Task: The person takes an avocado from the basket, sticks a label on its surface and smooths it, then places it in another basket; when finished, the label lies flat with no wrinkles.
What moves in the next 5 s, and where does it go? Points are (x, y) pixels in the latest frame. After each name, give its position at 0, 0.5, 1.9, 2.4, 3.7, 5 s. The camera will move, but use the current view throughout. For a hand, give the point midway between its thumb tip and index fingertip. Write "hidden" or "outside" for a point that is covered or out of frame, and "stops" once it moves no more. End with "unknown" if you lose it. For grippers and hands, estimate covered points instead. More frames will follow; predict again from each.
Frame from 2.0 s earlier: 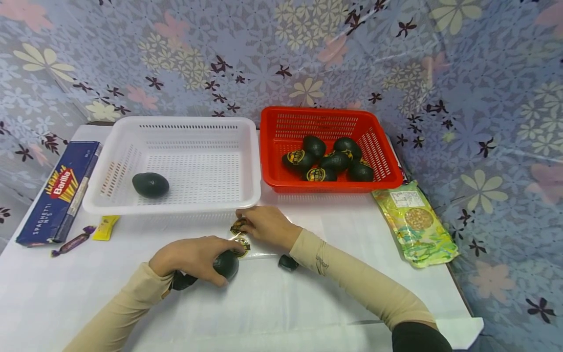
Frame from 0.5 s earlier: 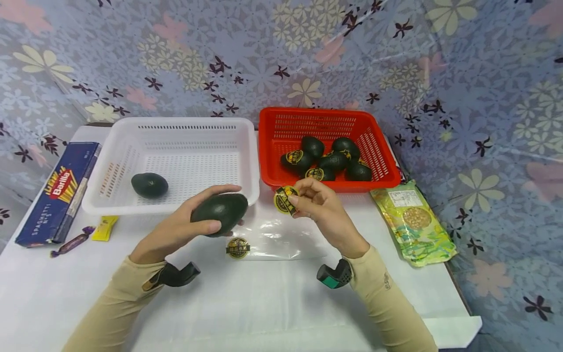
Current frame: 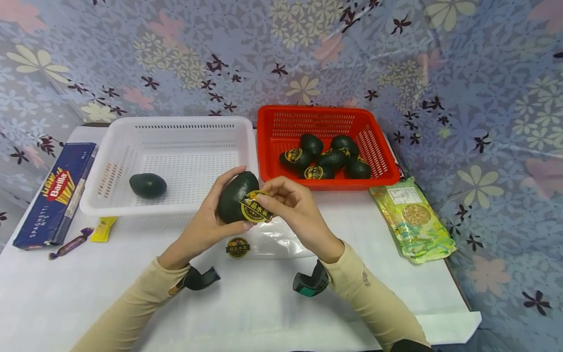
dark green avocado: (238, 198) (237, 199) (242, 200) (247, 206) (342, 163) (330, 167)
dark green avocado: (148, 186) (148, 186) (148, 186) (148, 186) (148, 186) (172, 168)
round black and gold label: (256, 207) (251, 210) (246, 207) (250, 213) (342, 164) (333, 171)
left hand: (255, 196) (254, 198) (251, 182) (258, 188) (189, 166) (193, 165)
right hand: (267, 198) (261, 200) (266, 206) (277, 203) (347, 165) (333, 165)

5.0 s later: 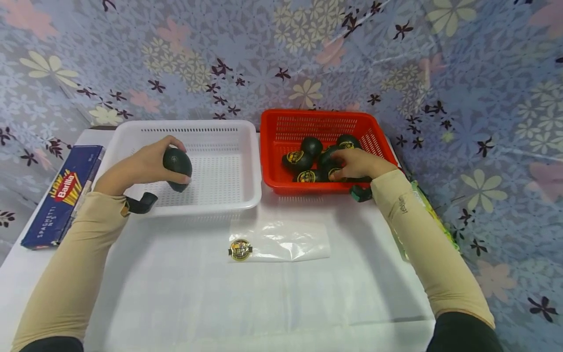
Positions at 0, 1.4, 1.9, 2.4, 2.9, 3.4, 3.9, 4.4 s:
dark green avocado: (177, 168) (216, 261) (217, 262) (217, 263) (222, 256) (233, 211) (243, 202) (245, 204)
round black and gold label: (240, 249) (239, 248) (239, 250) (241, 252) (255, 243) (280, 203) (261, 210) (259, 212)
left hand: (197, 167) (234, 255) (236, 255) (236, 254) (242, 247) (248, 203) (262, 208) (264, 209)
right hand: (336, 168) (248, 251) (248, 251) (249, 253) (262, 242) (286, 202) (269, 207) (267, 205)

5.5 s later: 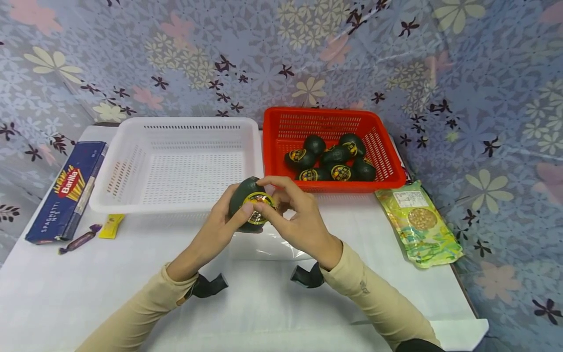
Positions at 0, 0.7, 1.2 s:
dark green avocado: (249, 204) (249, 220) (249, 225)
round black and gold label: (257, 208) (255, 226) (254, 231)
left hand: (264, 194) (263, 207) (261, 212)
right hand: (266, 196) (268, 204) (264, 210)

